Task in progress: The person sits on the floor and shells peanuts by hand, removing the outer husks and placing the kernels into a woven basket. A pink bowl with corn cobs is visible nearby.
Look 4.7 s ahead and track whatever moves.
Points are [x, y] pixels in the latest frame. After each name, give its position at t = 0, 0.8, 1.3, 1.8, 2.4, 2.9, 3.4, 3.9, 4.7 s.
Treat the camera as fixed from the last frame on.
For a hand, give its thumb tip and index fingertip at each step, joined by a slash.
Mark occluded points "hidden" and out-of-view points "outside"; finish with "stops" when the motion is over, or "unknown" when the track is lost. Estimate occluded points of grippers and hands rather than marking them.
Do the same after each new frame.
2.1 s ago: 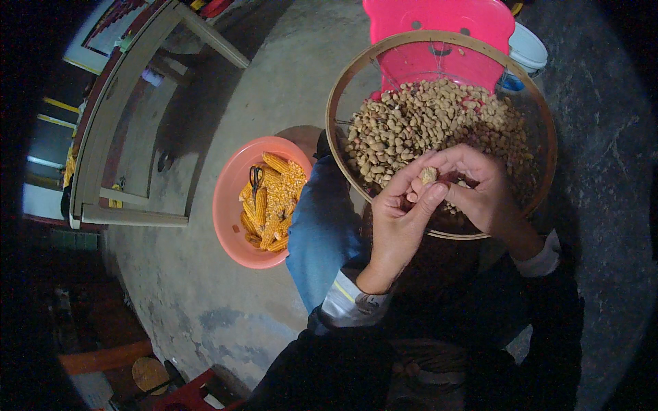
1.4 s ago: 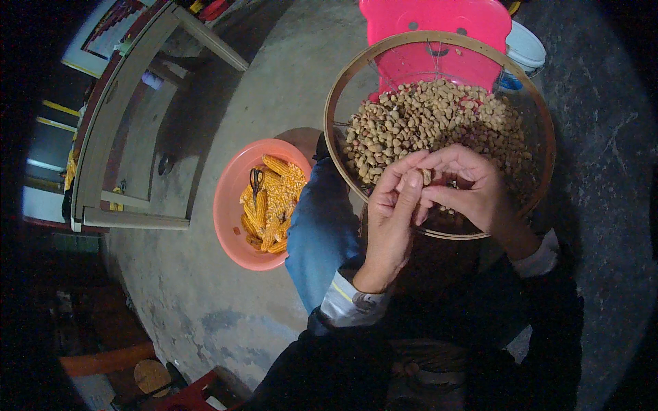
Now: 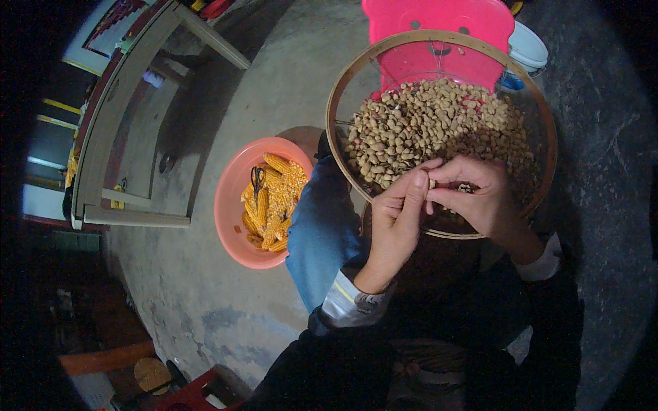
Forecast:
tan peanut pod: [430, 183] [421, 187] [426, 174] [470, 147] [449, 173] [341, 170] [341, 171] [352, 169] [386, 166]
left hand: [422, 176]/[438, 163] [410, 171]/[432, 170] [409, 166]/[430, 158] [481, 221]/[492, 220] [441, 185]/[445, 167] [328, 172]/[346, 157] [329, 172]/[347, 158] [340, 168]/[356, 157] [374, 166]/[396, 154]
right hand: [430, 194]/[432, 184] [428, 195]/[432, 187] [433, 184]/[436, 172] [477, 155]/[480, 144] [461, 182]/[462, 169] [427, 146]/[422, 142] [417, 166]/[418, 158] [414, 158]/[417, 154] [408, 194]/[409, 184]

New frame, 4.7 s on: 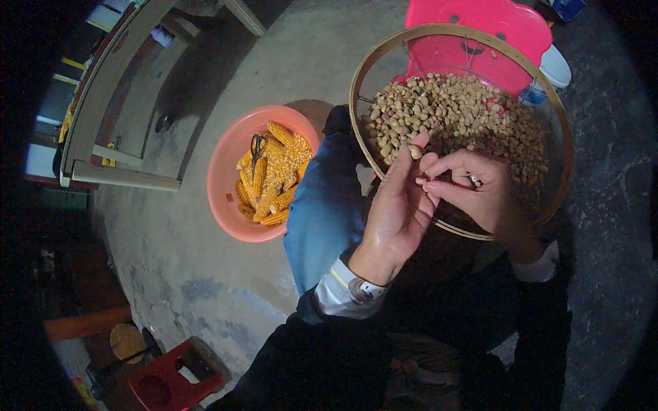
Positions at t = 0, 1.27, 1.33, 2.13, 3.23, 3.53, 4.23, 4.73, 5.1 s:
tan peanut pod: [414, 151] [455, 153] [454, 153] hidden hidden hidden hidden hidden hidden
handful of pink peanut kernels: [421, 181] [438, 189] [440, 188] hidden hidden hidden hidden hidden hidden
empty peanut shell pieces: [475, 181] [497, 174] [498, 174] hidden hidden hidden hidden hidden hidden
left hand: [403, 149]/[425, 140] [412, 143]/[455, 145] [425, 150]/[453, 147] [446, 171]/[451, 172] [432, 167]/[447, 163] [433, 166]/[446, 162] [441, 169]/[443, 178] [442, 165]/[445, 180] [452, 171]/[448, 174]
right hand: [434, 184]/[436, 174] [462, 163]/[458, 144] [461, 165]/[458, 146] [452, 176]/[447, 163] [447, 166]/[456, 164] [453, 162]/[450, 165] [449, 171]/[451, 175] [457, 167]/[450, 181] [456, 171]/[446, 176]

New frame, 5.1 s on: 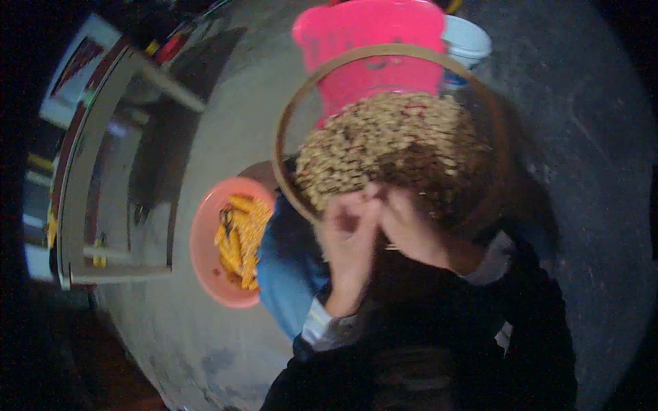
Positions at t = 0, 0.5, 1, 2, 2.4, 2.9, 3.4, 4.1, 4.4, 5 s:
tan peanut pod: hidden hidden hidden [388, 210] [392, 202] [402, 195] [412, 187] hidden hidden hidden
empty peanut shell pieces: hidden hidden hidden [431, 205] [417, 194] hidden hidden hidden hidden hidden
left hand: [367, 199]/[367, 202] [396, 210]/[394, 216] [383, 203]/[392, 206] [354, 193]/[391, 181] [351, 194]/[393, 178] [352, 192]/[395, 173] [363, 192]/[403, 177] [432, 257]/[433, 264] [425, 244]/[421, 263] [440, 262]/[439, 256]
right hand: [375, 196]/[371, 203] [408, 208]/[401, 218] [395, 217]/[409, 213] [430, 179]/[411, 191] [420, 186]/[409, 170] [406, 216]/[393, 197] [420, 184]/[414, 182] [528, 99]/[524, 99] [519, 118]/[522, 117] [412, 103]/[391, 89]

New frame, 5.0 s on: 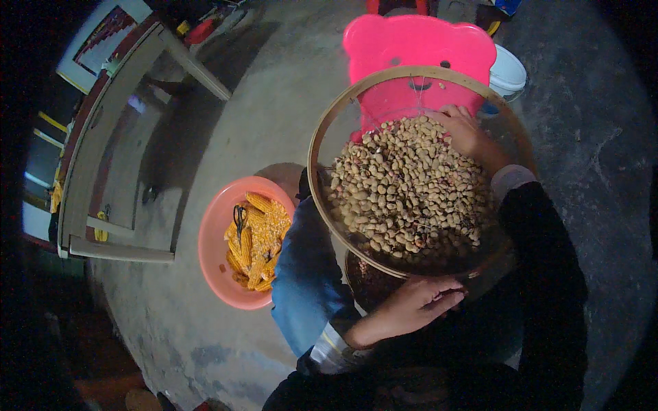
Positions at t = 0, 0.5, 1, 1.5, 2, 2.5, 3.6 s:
tan peanut pod: hidden hidden hidden hidden hidden [438, 206] [422, 232]
left hand: [461, 298]/[460, 291] [459, 293]/[465, 287] [460, 289]/[467, 284] [464, 305]/[469, 298] [467, 322]/[470, 316] [417, 245]/[420, 228] [407, 234]/[414, 218]
right hand: [447, 131]/[428, 113] [450, 150]/[424, 134] [450, 192]/[422, 178] [470, 210]/[459, 197] [457, 210]/[452, 204] [443, 211]/[441, 206] [426, 240]/[426, 229]

